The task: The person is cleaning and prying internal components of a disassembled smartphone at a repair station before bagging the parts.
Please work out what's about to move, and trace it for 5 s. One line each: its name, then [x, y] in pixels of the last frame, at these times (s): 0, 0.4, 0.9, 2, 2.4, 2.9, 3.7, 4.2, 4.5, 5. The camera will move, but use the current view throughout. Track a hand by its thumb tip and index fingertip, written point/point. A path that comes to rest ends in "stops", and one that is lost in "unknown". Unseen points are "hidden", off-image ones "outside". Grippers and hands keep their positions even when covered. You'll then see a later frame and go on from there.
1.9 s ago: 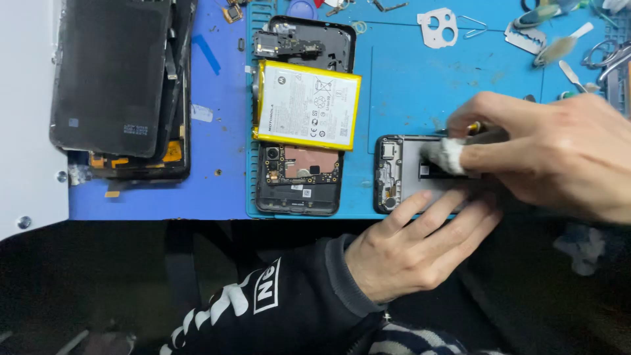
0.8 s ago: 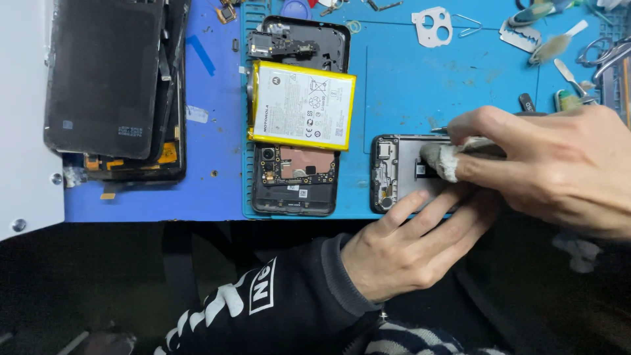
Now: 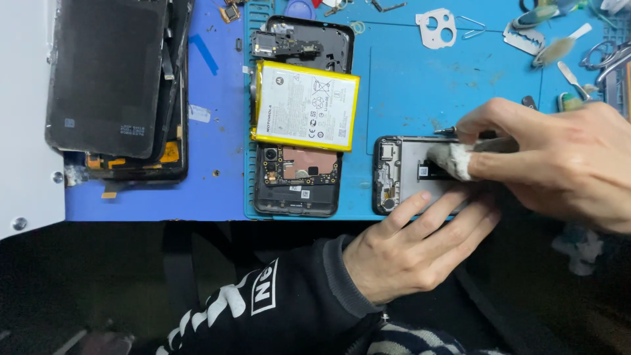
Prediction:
dirty white cleaning cloth: [456, 160] [457, 158] [454, 160] [457, 162] [449, 158] [468, 156] [464, 158] [463, 157] [450, 158] [476, 156]
right hand: [496, 171]/[460, 159] [493, 164]/[470, 163] [489, 164]/[461, 162] [490, 172]/[457, 160] [490, 169]/[449, 159] [511, 162]/[484, 161] [511, 162]/[474, 162] [496, 164]/[472, 159] [490, 173]/[455, 161] [519, 161]/[492, 159]

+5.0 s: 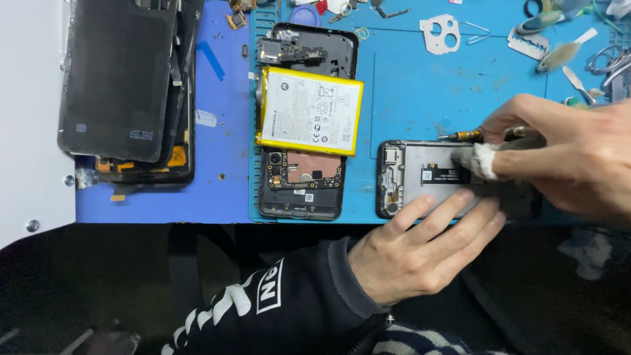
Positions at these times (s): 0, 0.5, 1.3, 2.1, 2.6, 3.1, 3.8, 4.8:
dirty white cleaning cloth: [482, 161] [481, 160] [479, 161] [480, 161] [479, 159] [448, 156] [484, 157] [493, 160]
right hand: [526, 167]/[498, 164] [522, 163]/[496, 161] [520, 169]/[490, 165] [512, 170]/[490, 166] [528, 177]/[487, 165] [489, 173]/[455, 159] [531, 167]/[490, 163] [526, 172]/[495, 162]

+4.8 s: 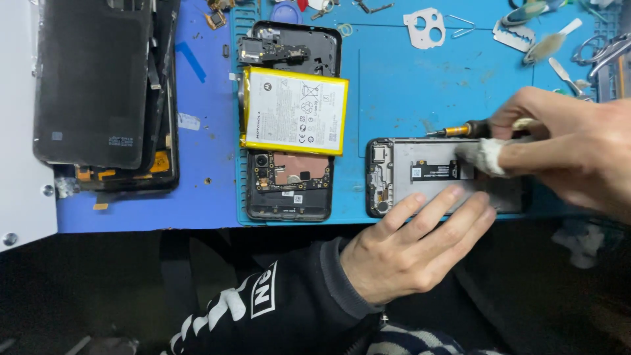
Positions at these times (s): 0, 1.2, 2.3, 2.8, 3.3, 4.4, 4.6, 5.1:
dirty white cleaning cloth: [488, 156] [470, 158] [478, 154] [449, 153] outside [500, 181] [483, 169] [475, 169]
left hand: [455, 241]/[481, 213] [451, 245]/[487, 211] [470, 243]/[499, 217] [471, 249]/[501, 215] [465, 234]/[492, 206] [463, 226]/[464, 215] [462, 230]/[465, 218] [461, 232]/[467, 219]
right hand: [522, 167]/[490, 158] [527, 165]/[483, 157] [541, 185]/[486, 162] [507, 178]/[455, 158] [609, 141]/[584, 113] [528, 205]/[489, 167] [521, 205]/[484, 162] [505, 208]/[475, 167]

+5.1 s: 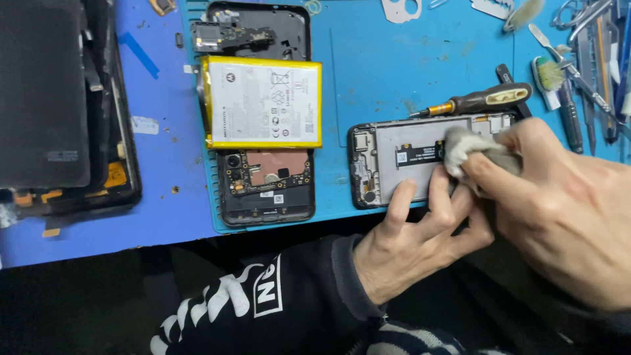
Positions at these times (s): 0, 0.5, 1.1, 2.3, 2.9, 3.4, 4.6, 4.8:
dirty white cleaning cloth: [465, 153] [463, 154] [485, 153] [458, 146] [474, 152] [470, 144] [453, 134] [453, 133]
left hand: [455, 220]/[460, 206] [460, 220]/[467, 207] [464, 215]/[469, 206] [462, 212]/[471, 199] [463, 213]/[471, 207] [480, 218]/[490, 206] [470, 217]/[473, 200] [470, 217]/[482, 203]
right hand: [497, 192]/[465, 152] [511, 196]/[467, 152] [540, 179]/[486, 153] [505, 170]/[458, 141] [527, 180]/[478, 152] [516, 177]/[471, 141] [496, 179]/[458, 131] [497, 174]/[459, 136]

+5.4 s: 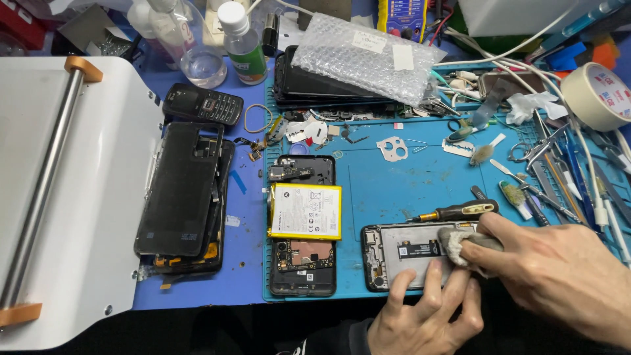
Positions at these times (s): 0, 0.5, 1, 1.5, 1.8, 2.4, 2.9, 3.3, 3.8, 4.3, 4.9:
dirty white cleaning cloth: [459, 246] [436, 243] [439, 249] [456, 245] [453, 247] [465, 253] [470, 267] [462, 264] [467, 263] [477, 260] [449, 264]
left hand: [462, 308]/[463, 292] [461, 308]/[460, 293] [467, 313]/[466, 295] [464, 310]/[464, 292] [463, 313]/[463, 292] [463, 310]/[466, 296] [460, 316]/[462, 309] [462, 317]/[461, 306] [460, 317]/[462, 306] [466, 321]/[461, 307] [457, 322]/[459, 313]
right hand: [509, 279]/[465, 246] [478, 274]/[440, 243] [478, 277]/[441, 246] [497, 275]/[463, 248] [496, 281]/[460, 250] [511, 274]/[466, 252] [521, 290]/[470, 267] [512, 291]/[458, 262] [506, 280]/[464, 262] [505, 266]/[475, 261] [503, 283]/[454, 262]

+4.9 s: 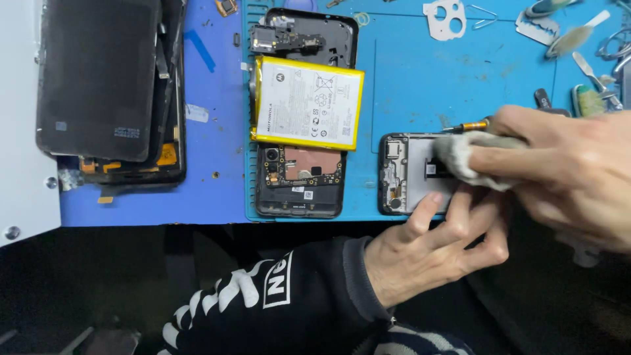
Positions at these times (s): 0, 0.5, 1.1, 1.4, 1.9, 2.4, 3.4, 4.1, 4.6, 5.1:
dirty white cleaning cloth: [464, 158] [490, 158] [506, 165] [482, 161] [480, 157] [479, 157] [478, 155] [479, 159] [470, 160] [459, 159]
right hand: [522, 185]/[474, 157] [541, 180]/[490, 155] [529, 195]/[494, 160] [522, 198]/[484, 168] [507, 180]/[470, 152] [509, 181]/[471, 152] [501, 174]/[470, 155] [505, 180]/[473, 159] [497, 182]/[468, 160] [491, 181]/[460, 157]

